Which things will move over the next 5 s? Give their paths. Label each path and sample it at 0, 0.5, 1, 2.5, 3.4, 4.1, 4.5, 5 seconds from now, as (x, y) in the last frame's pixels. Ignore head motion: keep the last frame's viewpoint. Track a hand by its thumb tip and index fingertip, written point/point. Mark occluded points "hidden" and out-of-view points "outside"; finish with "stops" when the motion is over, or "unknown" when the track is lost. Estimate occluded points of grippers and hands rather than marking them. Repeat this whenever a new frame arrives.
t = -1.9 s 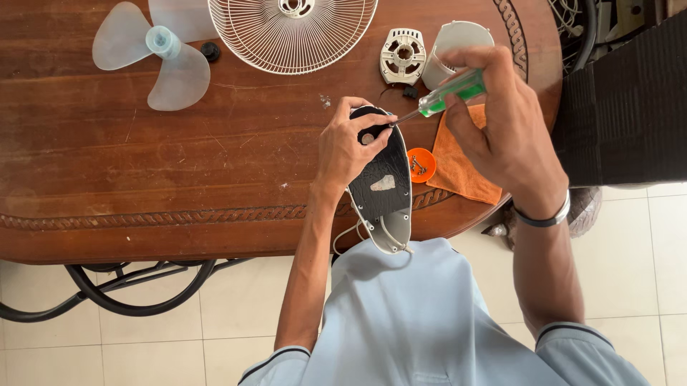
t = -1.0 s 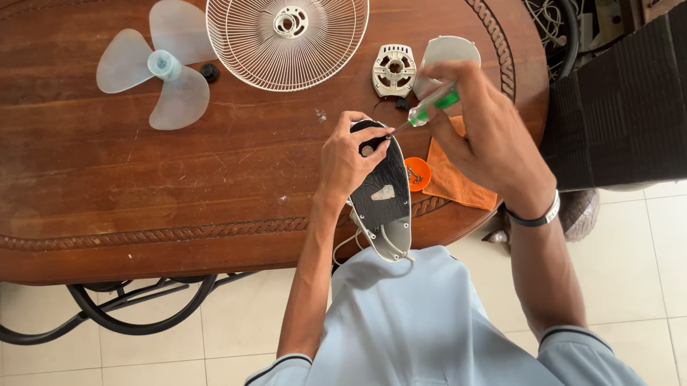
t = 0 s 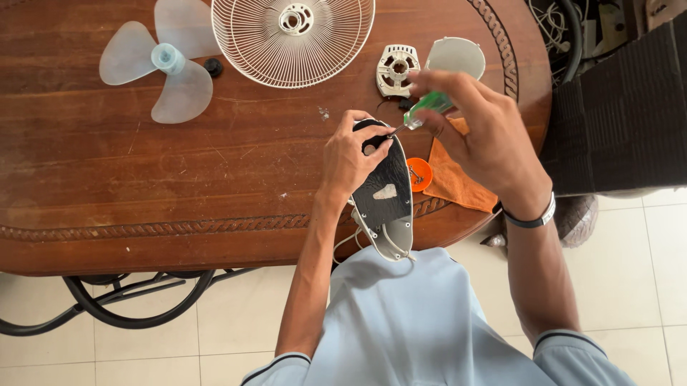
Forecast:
fan stand with black oval base: (382, 186) (383, 188) (378, 184) (365, 190) (364, 195) (363, 196) (365, 196) (373, 190)
green-handled screwdriver: (419, 116) (420, 116) (421, 122) (373, 143) (357, 137) (382, 139) (378, 143) (397, 130)
black rubber foot with screw: (390, 136) (390, 137) (381, 134) (362, 144) (362, 147) (366, 147) (365, 148) (371, 140)
left hand: (392, 143)/(390, 130) (393, 145)/(391, 132) (384, 142)/(382, 129) (373, 148)/(373, 136) (374, 154)/(375, 142) (374, 155)/(375, 142) (374, 155)/(375, 144) (377, 148)/(377, 137)
right hand: (421, 113)/(439, 84) (423, 114)/(432, 94) (417, 120)/(433, 104) (363, 138)/(391, 130) (361, 141)/(377, 123) (378, 135)/(414, 123) (375, 132)/(408, 128) (389, 119)/(429, 110)

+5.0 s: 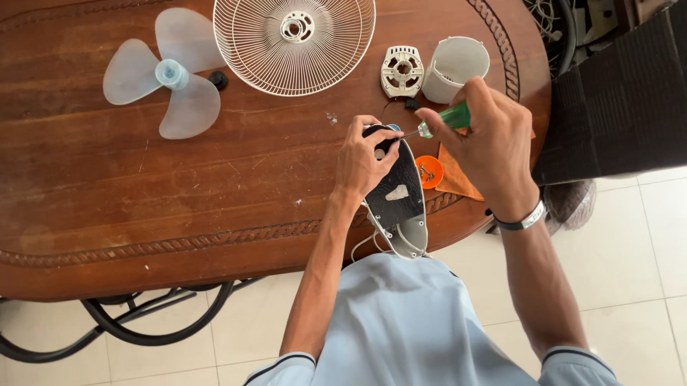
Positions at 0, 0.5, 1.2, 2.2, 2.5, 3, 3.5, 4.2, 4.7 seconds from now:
fan stand with black oval base: (395, 188) (396, 187) (392, 182) (380, 180) (383, 180) (390, 177) (390, 176) (392, 174) (405, 176)
green-handled screwdriver: (434, 127) (439, 116) (464, 169) (467, 175) stops
black rubber foot with screw: (396, 138) (395, 137) (393, 133) (380, 133) (383, 134) (391, 130) (391, 129) (394, 127) (407, 129)
black rubber foot with screw: hidden hidden hidden hidden hidden (435, 175) (427, 185) (411, 191) (399, 209)
left hand: (398, 146)/(396, 135) (397, 145)/(395, 135) (398, 140)/(391, 128) (372, 135)/(345, 132) (369, 139)/(346, 130) (374, 133)/(359, 132) (375, 132)/(357, 131) (380, 178)/(369, 160) (392, 178)/(375, 157)
right hand: (420, 117)/(460, 105) (429, 108)/(462, 95) (478, 180)/(485, 178) (422, 192)/(422, 183) (421, 192)/(423, 183) (437, 176)/(438, 175) (434, 186)/(432, 182) (414, 193)/(410, 191) (402, 210)/(402, 201)

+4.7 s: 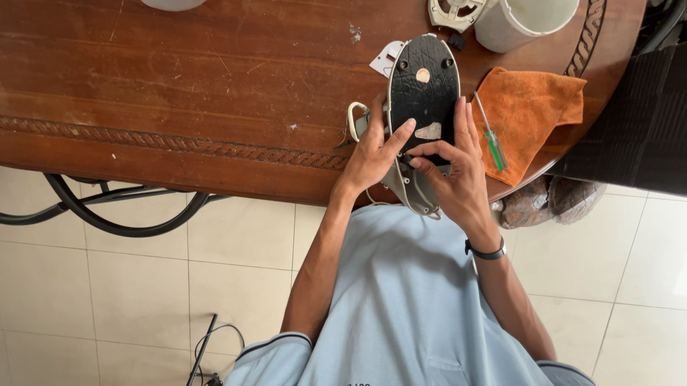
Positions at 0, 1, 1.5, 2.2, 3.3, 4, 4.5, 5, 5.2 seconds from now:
fan stand with black oval base: (425, 122) (424, 116) (407, 106) (413, 93) (410, 105) stops
green-handled screwdriver: (489, 133) (489, 133) (484, 127) (538, 130) (456, 135) (427, 127) (440, 137) (438, 142) (427, 149)
black rubber foot with screw: (448, 62) (447, 55) (427, 45) (436, 34) (436, 49) stops
black rubber foot with screw: (408, 159) (404, 145) (386, 137) (392, 123) (384, 129) (383, 134) stops
left hand: (411, 121)/(396, 88) (402, 132)/(389, 87) (387, 125)/(390, 94) (393, 113)/(392, 78) (389, 117)/(385, 73) (389, 118)/(382, 72) (388, 118)/(382, 72) (388, 116)/(381, 68) (389, 115)/(382, 66)
right hand: (411, 161)/(414, 150) (406, 147)/(412, 140) (489, 126)/(498, 122) (561, 141)/(570, 135) (466, 133)/(505, 124) (426, 129)/(452, 97) (445, 127)/(478, 112) (457, 134)/(482, 119) (432, 162)/(457, 134)

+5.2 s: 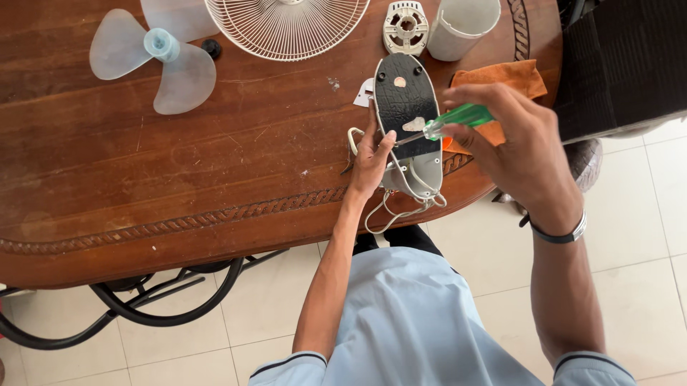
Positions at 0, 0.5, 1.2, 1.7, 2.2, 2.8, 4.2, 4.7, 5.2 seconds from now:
fan stand with black oval base: (409, 119) (409, 122) (412, 123) (412, 125) (411, 122) (402, 114) (417, 105) (389, 106) (386, 102)
green-handled screwdriver: (438, 127) (442, 131) (437, 133) (433, 131) (439, 130) (436, 125) (446, 87) (486, 63) (487, 125)
black rubber foot with screw: (418, 71) (418, 72) (422, 75) (423, 75) (420, 73) (412, 66) (431, 56) (395, 55) (395, 50)
black rubber foot with screw: (395, 145) (396, 147) (397, 150) (397, 151) (396, 148) (387, 139) (406, 123) (387, 128) (370, 132)
left hand: (394, 134)/(373, 100) (395, 136)/(374, 101) (396, 137)/(377, 103) (398, 137)/(379, 103) (396, 136)/(378, 103) (385, 127)/(370, 97) (397, 118)/(386, 90) (365, 116)/(350, 98) (408, 119)/(369, 94)
right hand: (446, 132)/(458, 102) (437, 128)/(467, 100) (439, 133)/(450, 94) (428, 117)/(444, 89) (439, 114)/(460, 88) (447, 131)/(461, 101) (418, 71)/(457, 55) (528, 39)/(532, 47) (496, 140)/(508, 140)

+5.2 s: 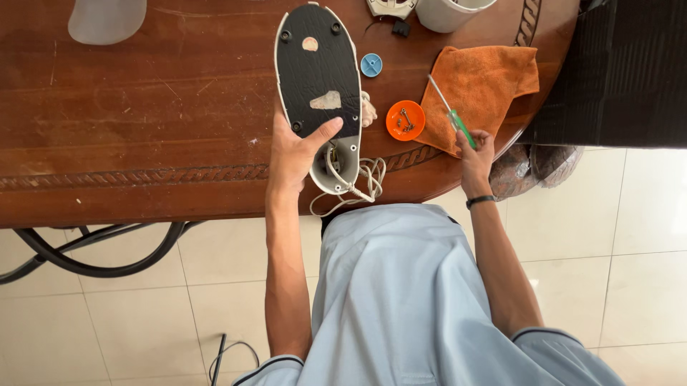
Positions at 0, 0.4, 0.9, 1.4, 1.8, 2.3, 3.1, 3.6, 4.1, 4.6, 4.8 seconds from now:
fan stand with black oval base: (320, 93) (312, 88) (322, 96) (320, 96) (296, 90) (287, 89) (301, 84) (316, 85) (325, 93) stops
green-handled screwdriver: (452, 114) (444, 118) (420, 122) stops
white slotted cover plate: (326, 65) (326, 65) (326, 65) (326, 65) (326, 65) (346, 86) (361, 82) (387, 93) (352, 149) (374, 123) (354, 144)
black rubber foot with screw: (336, 28) (320, 27) (332, 34) (329, 34) (300, 32) (286, 33) (301, 28) (320, 27) (326, 34) stops
black rubber foot with screw: (297, 127) (290, 121) (300, 125) (299, 127) (278, 122) (270, 120) (282, 113) hidden hidden hidden hidden
left hand: (340, 121)/(303, 77) (323, 106)/(296, 78) (326, 109)/(305, 86) (336, 119)/(307, 87) (308, 109)/(296, 91) (290, 101)/(283, 97) (302, 98)/(284, 82) (300, 96)/(300, 83) (288, 102)/(300, 88) (291, 106)/(291, 87) (292, 106)/(301, 89)
right hand: (458, 132)/(471, 133) (451, 139)/(465, 131) (356, 134)/(357, 101) (349, 131)/(354, 103) (368, 118)/(358, 121) (357, 97)/(349, 78) (357, 91)/(356, 73) (402, 102)/(406, 78) (368, 155)/(377, 125) (382, 152)/(392, 134) (363, 170)/(351, 169)

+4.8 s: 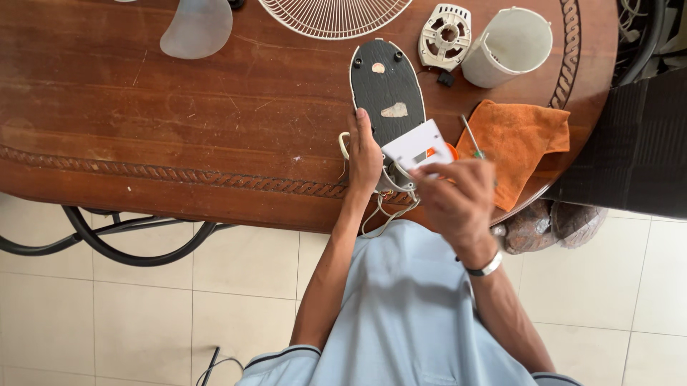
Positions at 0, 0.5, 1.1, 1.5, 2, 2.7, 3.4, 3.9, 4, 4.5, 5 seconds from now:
fan stand with black oval base: (390, 106) (389, 107) (392, 106) (381, 108) (382, 110) (380, 110) (367, 101) stops
white slotted cover plate: (420, 151) (407, 157) (408, 155) (399, 159) (394, 164) (389, 164) (382, 153) stops
black rubber foot with screw: (398, 56) (399, 57) (404, 54) (392, 55) (394, 56) (393, 55) (375, 48) (372, 49) (370, 49) (372, 48) (377, 50)
black rubber foot with screw: hidden (372, 132) (365, 134) (361, 135) (360, 136) (358, 136) (347, 128) stops
left hand: (359, 113)/(363, 100) (358, 116)/(363, 98) (382, 118)/(373, 100) (391, 139)/(368, 107) (387, 140)/(367, 106) (388, 145)/(369, 107) (376, 139)/(361, 108) stops
right hand: (423, 177)/(417, 172) (403, 187)/(395, 172) (396, 196)/(398, 173) (392, 201)/(392, 183) (419, 169)/(417, 155) (409, 171)/(415, 153) (408, 175)/(404, 184) (407, 171)/(404, 167) (414, 160)/(405, 152) (400, 162)/(398, 153) (395, 169)/(398, 156)

